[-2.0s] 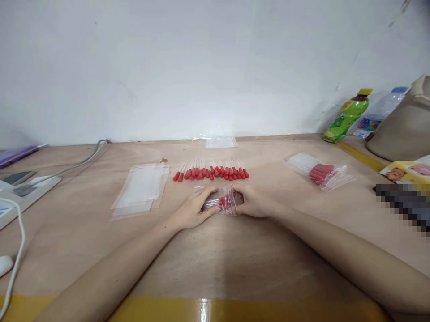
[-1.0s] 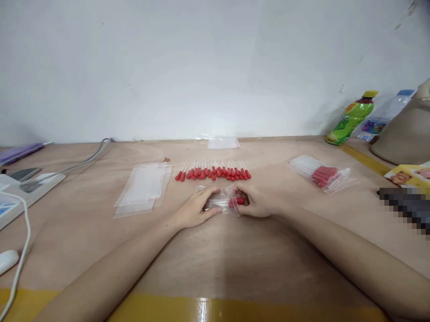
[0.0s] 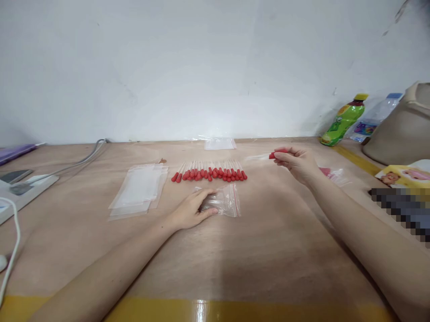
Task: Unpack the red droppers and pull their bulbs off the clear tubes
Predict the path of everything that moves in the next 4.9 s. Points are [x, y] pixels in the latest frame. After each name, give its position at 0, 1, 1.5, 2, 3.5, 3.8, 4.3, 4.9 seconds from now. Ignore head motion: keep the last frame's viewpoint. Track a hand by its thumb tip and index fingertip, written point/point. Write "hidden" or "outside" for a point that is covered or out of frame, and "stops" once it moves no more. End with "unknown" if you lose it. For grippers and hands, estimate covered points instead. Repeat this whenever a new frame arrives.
clear zip bag: [220, 200] [220, 200] [221, 200] [217, 203] [131, 196] [118, 204] [126, 202] [126, 202]
clear zip bag: [331, 175] [331, 175] [331, 175] [331, 175] [269, 163] [208, 206] [217, 205] [218, 202]
bunch of red droppers: [270, 157] [256, 168] [248, 171] stops
left hand: [217, 210]/[219, 192] [217, 209]/[219, 193] [217, 210]/[219, 192] [216, 216]/[219, 194] [132, 183]/[123, 181] [153, 185]/[146, 184] [214, 200]/[220, 193] [226, 215]/[230, 189]
right hand: [273, 156]/[273, 153] [252, 166]/[252, 166] [242, 170]/[244, 172] [238, 222]/[225, 207] [273, 164]/[269, 166] [216, 205]/[216, 209] [239, 191]/[241, 196] [238, 199]/[235, 197]

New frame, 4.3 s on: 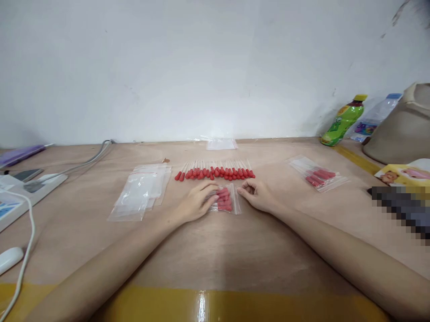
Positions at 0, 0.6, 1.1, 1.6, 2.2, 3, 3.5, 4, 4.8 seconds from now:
bunch of red droppers: [221, 194] hidden hidden hidden hidden [218, 196] [220, 195] [221, 192] [245, 180]
left hand: [216, 197]/[222, 191] [228, 211]/[231, 187] [226, 193]/[234, 185] [225, 194]/[237, 191] [224, 195]/[236, 194] [218, 189]/[223, 190] [219, 205]/[222, 188] [219, 207]/[219, 186] [216, 208]/[216, 188]
right hand: [240, 190]/[242, 194] [239, 197]/[236, 195] [236, 197]/[234, 197] [236, 197]/[237, 198] [234, 198]/[233, 201] [237, 202]/[234, 205] [230, 197]/[225, 195] [226, 199]/[226, 193] [253, 177]/[254, 173]

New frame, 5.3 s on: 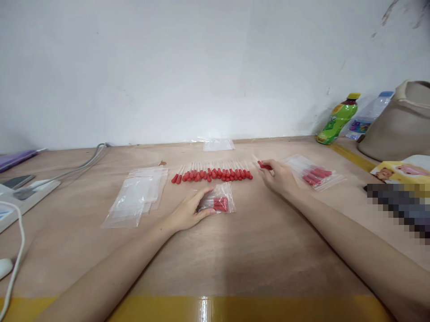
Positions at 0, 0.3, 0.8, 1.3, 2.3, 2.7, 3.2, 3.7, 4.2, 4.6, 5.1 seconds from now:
bunch of red droppers: [261, 164] [256, 169] [253, 168] [257, 168] [256, 174] stops
bunch of red droppers: [217, 204] [217, 204] [217, 204] [217, 204] [218, 204] [217, 204] [219, 203] [221, 202] [231, 192] [251, 174] [262, 166]
right hand: [263, 169]/[260, 165] [255, 174]/[255, 170] [250, 172]/[253, 171] [263, 171]/[261, 168] [259, 169]/[256, 170] [231, 201]/[230, 200] [224, 213]/[223, 203] [228, 212]/[223, 203] [234, 197]/[232, 191] [256, 172]/[255, 172] [265, 168]/[258, 164]

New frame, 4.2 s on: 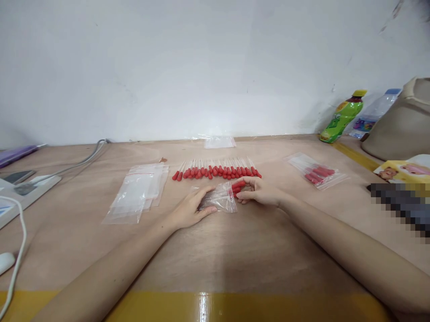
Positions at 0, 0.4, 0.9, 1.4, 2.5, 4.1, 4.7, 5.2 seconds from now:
clear zip bag: [218, 198] [218, 198] [218, 198] [218, 197] [216, 200] [134, 194] [127, 202] [127, 202]
clear zip bag: [312, 172] [312, 172] [312, 172] [312, 172] [312, 172] [306, 165] [208, 210] [223, 207]
bunch of red droppers: [232, 190] [253, 172] [263, 163] [257, 169] [260, 172] stops
left hand: [216, 208]/[217, 188] [215, 208]/[215, 188] [215, 208]/[215, 188] [215, 208]/[216, 187] [215, 211]/[215, 186] [128, 197]/[132, 190] [179, 186]/[182, 182] [229, 211]/[235, 195]
right hand: [235, 195]/[233, 188] [258, 170]/[256, 170] [266, 166]/[259, 162] [255, 175]/[252, 167] [232, 211]/[220, 198] [309, 156]/[311, 160] [211, 206]/[214, 204] [241, 198]/[241, 200]

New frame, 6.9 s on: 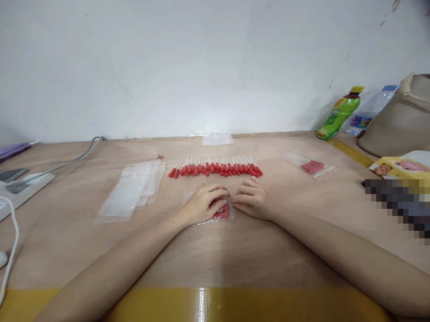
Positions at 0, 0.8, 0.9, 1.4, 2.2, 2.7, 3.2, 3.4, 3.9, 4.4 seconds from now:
clear zip bag: [214, 206] [210, 202] [211, 201] [210, 199] [215, 198] stops
bunch of red droppers: [219, 207] [218, 205] [218, 204] [211, 194] [218, 196] [222, 191] [229, 187] [235, 187] [272, 152] [263, 164]
bunch of red droppers: [219, 215] [216, 212] [217, 211] [213, 204] [217, 204] [222, 201] stops
left hand: [224, 201]/[232, 195] [225, 198]/[227, 201] [225, 198]/[225, 201] [213, 187]/[220, 189] [215, 207]/[218, 189] [215, 206]/[218, 189] [213, 204]/[216, 190] [213, 204]/[215, 190] stops
right hand: [233, 203]/[234, 204] [233, 200]/[231, 203] [233, 199]/[231, 203] [235, 204]/[231, 205] [226, 205]/[224, 193] [229, 194]/[224, 193] [232, 189]/[231, 188] [238, 188]/[236, 187] [280, 151]/[276, 149] [265, 168]/[259, 163]

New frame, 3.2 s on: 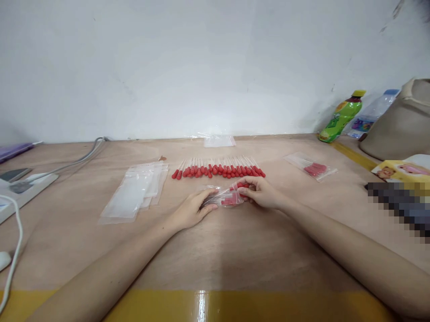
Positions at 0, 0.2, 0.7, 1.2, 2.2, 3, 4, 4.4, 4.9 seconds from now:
bunch of red droppers: [232, 189] [238, 189] [276, 155] [266, 166] [266, 170] stops
bunch of red droppers: [225, 201] [225, 202] [222, 202] [223, 202] [223, 202] [230, 194] [275, 164] [272, 170] [272, 171]
left hand: [217, 206]/[220, 192] [217, 206]/[219, 192] [214, 206]/[216, 192] [213, 206]/[216, 192] [214, 206]/[217, 192] [215, 207]/[217, 191] [216, 224]/[223, 201] unknown
right hand: [236, 191]/[234, 190] [242, 190]/[240, 189] [284, 154]/[280, 151] [268, 170]/[262, 165] [260, 173]/[259, 174] [237, 195]/[233, 197] [279, 168]/[274, 163] [268, 173]/[266, 168] [264, 179]/[266, 165]

